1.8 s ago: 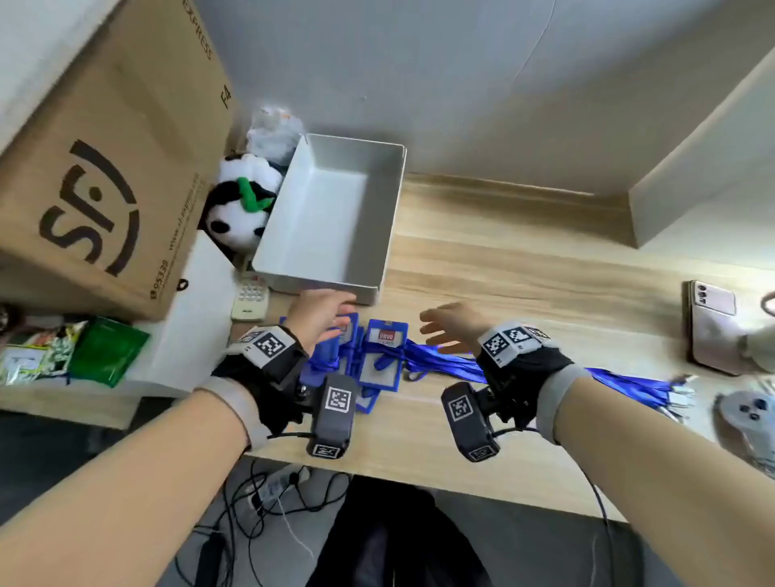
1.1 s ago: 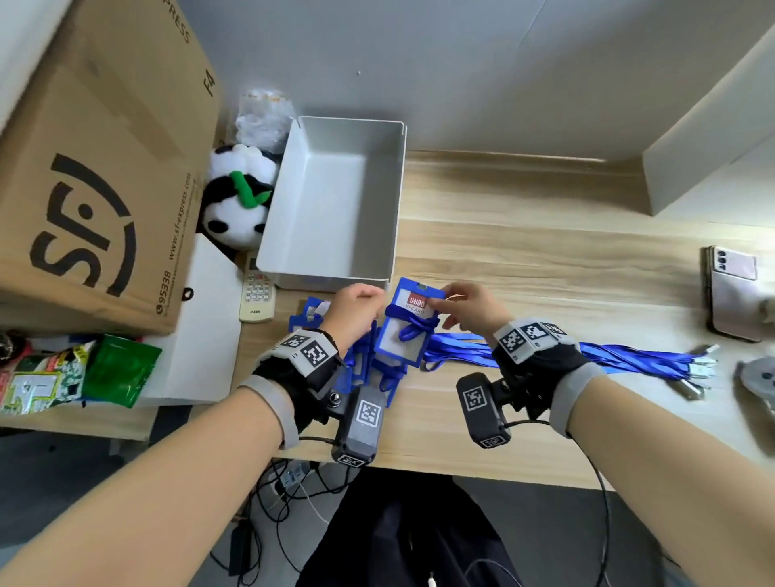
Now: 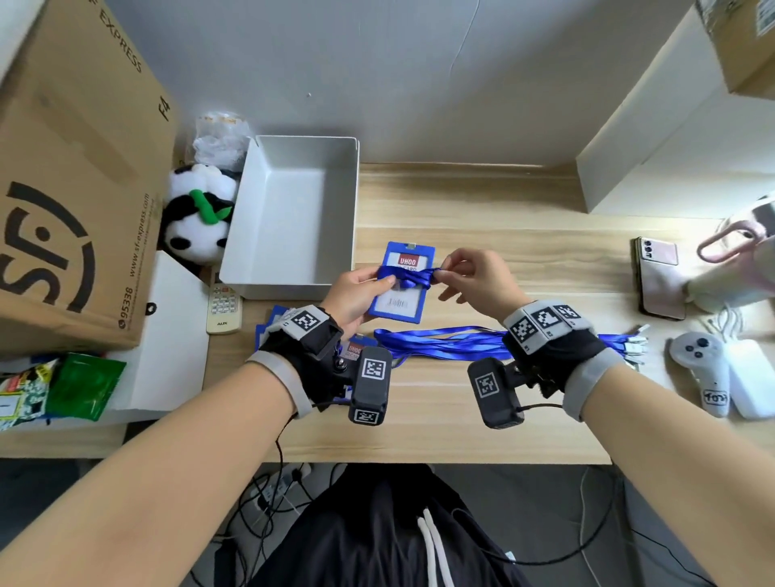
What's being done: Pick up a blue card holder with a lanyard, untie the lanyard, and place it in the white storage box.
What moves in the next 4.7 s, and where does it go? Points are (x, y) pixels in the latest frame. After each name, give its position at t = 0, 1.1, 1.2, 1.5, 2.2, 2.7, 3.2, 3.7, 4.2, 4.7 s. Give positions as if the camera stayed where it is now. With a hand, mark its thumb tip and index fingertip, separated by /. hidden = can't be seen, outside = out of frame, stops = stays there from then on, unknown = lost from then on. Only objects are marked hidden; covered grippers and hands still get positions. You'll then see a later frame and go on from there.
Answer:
blue card holder: (403, 282) (397, 266) (416, 265) (423, 290) (416, 248) (404, 270) (391, 304) (397, 312) stops
blue lanyard with clip: (408, 277) (434, 282) (422, 267) (432, 296) (451, 317) (436, 317) (459, 305) (464, 307) (461, 308) (460, 316)
left hand: (396, 278)/(397, 269) (383, 254)/(385, 242) (403, 251)/(412, 239) (421, 270)/(436, 263) (403, 234)/(413, 221) (393, 257)/(405, 245) (435, 273)/(430, 280) (440, 276)/(432, 283) (439, 284)/(433, 292) (437, 285)/(427, 291)
right hand: (436, 272)/(445, 274) (493, 257)/(497, 249) (468, 242)/(451, 246) (446, 231)/(419, 279) (469, 218)/(441, 228) (441, 236)/(417, 265) (434, 256)/(443, 281) (441, 259)/(446, 282) (440, 266)/(441, 291) (440, 262)/(446, 288)

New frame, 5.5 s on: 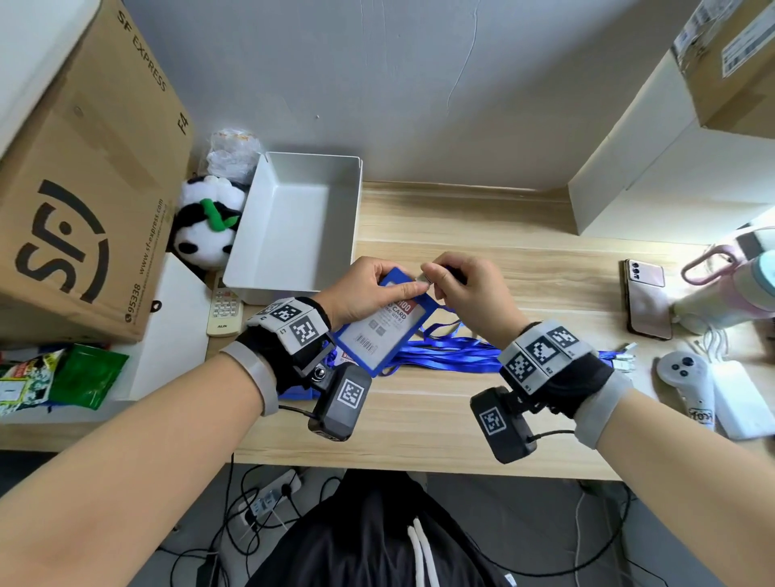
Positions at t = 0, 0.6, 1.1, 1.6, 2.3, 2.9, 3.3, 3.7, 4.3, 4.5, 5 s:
blue lanyard with clip: (443, 326) (457, 329) (458, 319) (458, 321) (463, 318) (457, 330) (458, 314) (455, 318) stops
left hand: (427, 287)/(424, 293) (432, 294)/(428, 298) (438, 275)/(436, 279) (437, 298)/(420, 302) (435, 286)/(422, 294) (432, 292)/(414, 301) (419, 281)/(426, 275) (419, 302)/(431, 263) (421, 298)/(426, 251) (423, 297)/(429, 249) (391, 282)/(411, 279)
right hand: (427, 264)/(431, 286) (436, 266)/(444, 294) (436, 251)/(446, 282) (428, 272)/(441, 303) (434, 260)/(440, 292) (428, 271)/(442, 293) (426, 249)/(432, 282) (417, 260)/(424, 286) (414, 263)/(420, 284) (420, 267)/(427, 291) (432, 265)/(428, 281)

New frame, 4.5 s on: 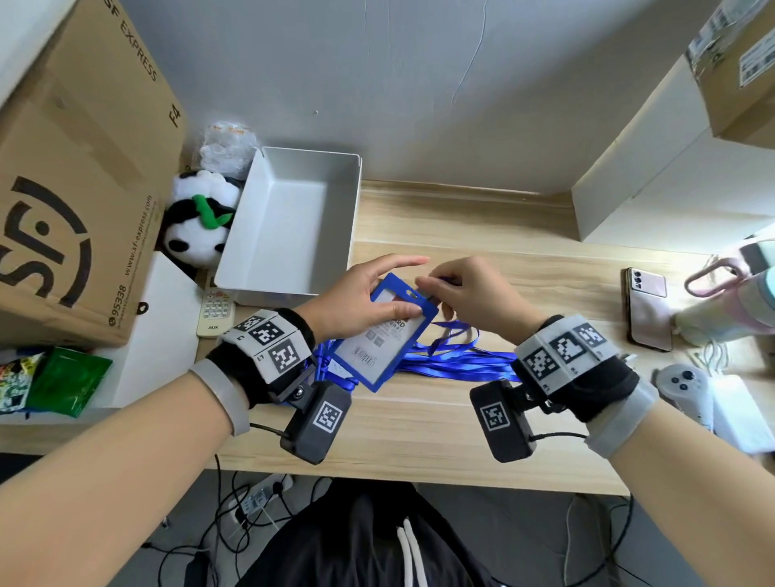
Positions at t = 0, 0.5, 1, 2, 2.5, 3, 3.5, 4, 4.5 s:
blue card holder: (383, 333) (370, 328) (379, 329) (386, 327) (388, 318) (411, 329) (385, 296) (317, 300) (311, 312)
blue lanyard with clip: (454, 333) (452, 335) (447, 331) (451, 326) (461, 309) (433, 229) (439, 294) (358, 220) (290, 200)
left hand: (421, 309)/(430, 258) (389, 291)/(410, 288) (418, 272)/(424, 286) (417, 272)/(419, 291) (395, 279)/(399, 256) (443, 282)/(447, 265) (416, 244)/(424, 252) (316, 258)/(306, 238) (320, 279)/(321, 280)
right hand: (419, 277)/(426, 302) (431, 274)/(428, 292) (422, 271)/(416, 285) (424, 276)/(416, 277) (445, 229)/(441, 230) (448, 129)/(448, 145) (420, 298)/(421, 296) (325, 140)/(332, 152) (279, 159)/(283, 173)

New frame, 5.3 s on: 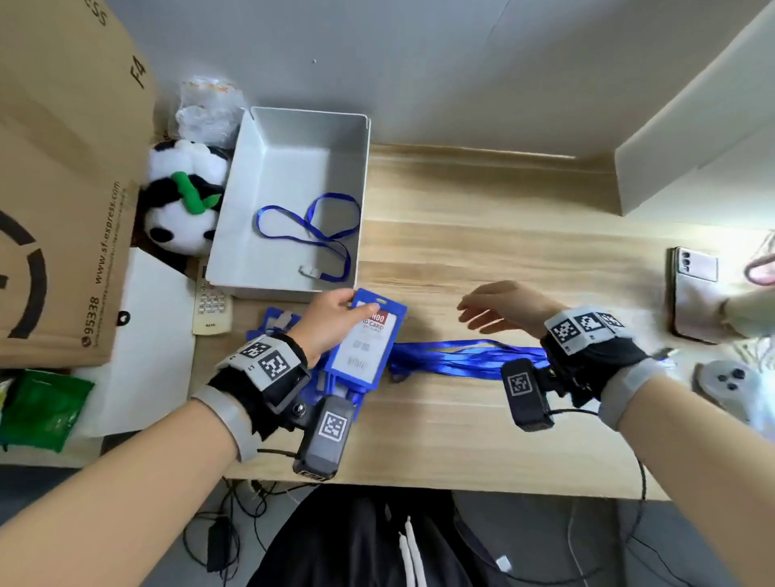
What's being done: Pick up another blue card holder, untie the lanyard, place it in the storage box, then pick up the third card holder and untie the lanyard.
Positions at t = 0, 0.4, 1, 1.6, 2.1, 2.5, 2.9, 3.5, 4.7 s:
blue card holder: (366, 338) (449, 367) (466, 373) hidden hidden hidden (426, 329) (421, 345) (412, 335)
blue lanyard with clip: hidden (564, 360) (548, 354) (612, 288) (620, 251) (516, 318) (494, 327) (507, 328) (498, 345)
left hand: (377, 305)/(378, 304) (459, 337)/(464, 336) (475, 340)/(475, 342) (546, 334)/(545, 337) (579, 350)/(589, 376) (507, 292)/(523, 323) (479, 273)/(495, 300) (479, 295)/(478, 318) (468, 266)/(475, 306)
right hand: (464, 300)/(461, 312) (564, 361)/(561, 355) (552, 347)/(547, 348) (639, 261)/(637, 284) (675, 171)/(667, 196) (566, 300)/(540, 226) (490, 319)/(471, 303) (491, 287)/(491, 295) (490, 270)/(487, 301)

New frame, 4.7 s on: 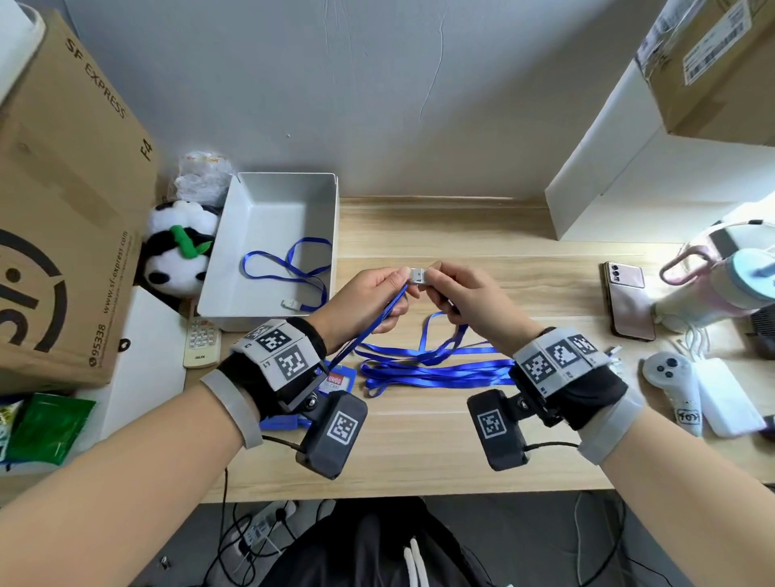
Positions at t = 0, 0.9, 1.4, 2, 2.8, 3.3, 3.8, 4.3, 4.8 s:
blue card holder: (368, 326) (374, 325) (389, 314) (390, 320) (389, 323) (385, 330) (379, 341) (395, 307) (361, 246)
blue lanyard with clip: (438, 329) (446, 339) (452, 342) (453, 347) (452, 349) (454, 347) (444, 345) (456, 325) (464, 259)
left hand: (407, 268)/(415, 297) (385, 282)/(397, 282) (395, 272)/(411, 264) (399, 280)/(416, 271) (395, 286)/(411, 279) (400, 293)/(409, 285) (412, 306)/(409, 315) (382, 321)/(383, 301) (330, 238)/(336, 240)
right hand: (427, 272)/(426, 295) (425, 292)/(417, 301) (416, 300)/(424, 312) (417, 310)/(422, 319) (410, 310)/(419, 321) (416, 310)/(413, 317) (417, 300)/(416, 306) (436, 273)/(436, 289) (475, 277)/(479, 276)

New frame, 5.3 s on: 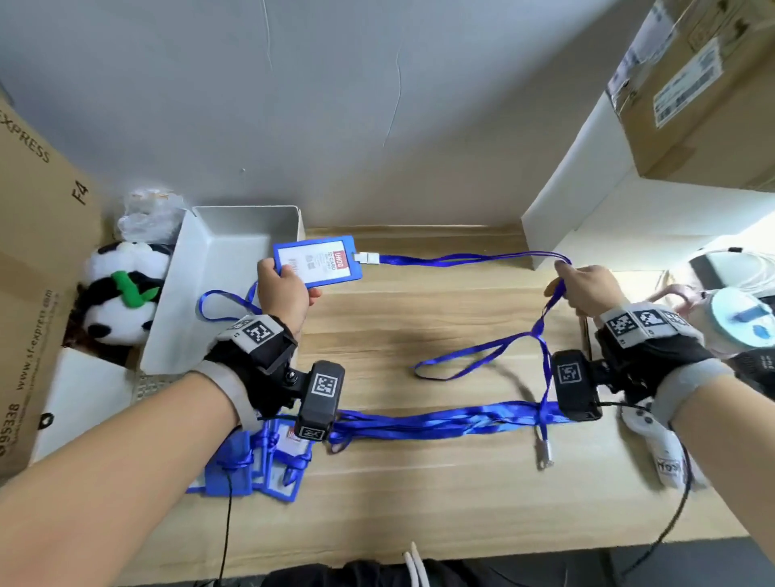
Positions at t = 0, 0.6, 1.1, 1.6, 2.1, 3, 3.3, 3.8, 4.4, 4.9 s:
blue card holder: (317, 261) (402, 284) (466, 350) (409, 314) (359, 332) (370, 327) (380, 339) (404, 324) (392, 352) (346, 292)
blue lanyard with clip: (466, 258) (463, 322) (426, 328) (387, 332) (369, 356) (368, 366) (375, 377) (399, 374) (456, 306) (480, 289)
blue lanyard with clip: (515, 349) (456, 370) (428, 390) (404, 394) (412, 353) (449, 451) (436, 439) stops
left hand: (281, 265)/(286, 258) (369, 277)/(378, 252) (456, 346)/(457, 338) (395, 285)/(406, 307) (354, 314)/(359, 336) (355, 313)/(374, 318) (368, 324)/(384, 331) (397, 317)/(411, 322) (375, 340)/(389, 336) (333, 296)/(349, 289)
right hand: (559, 265)/(546, 297) (458, 268)/(488, 297) (414, 287)/(421, 314) (384, 400)/(401, 393) (436, 303)/(418, 329) (457, 421)/(450, 436) (506, 427)/(504, 436) (382, 372)/(406, 361) (476, 274)/(471, 280) (570, 283)/(566, 289)

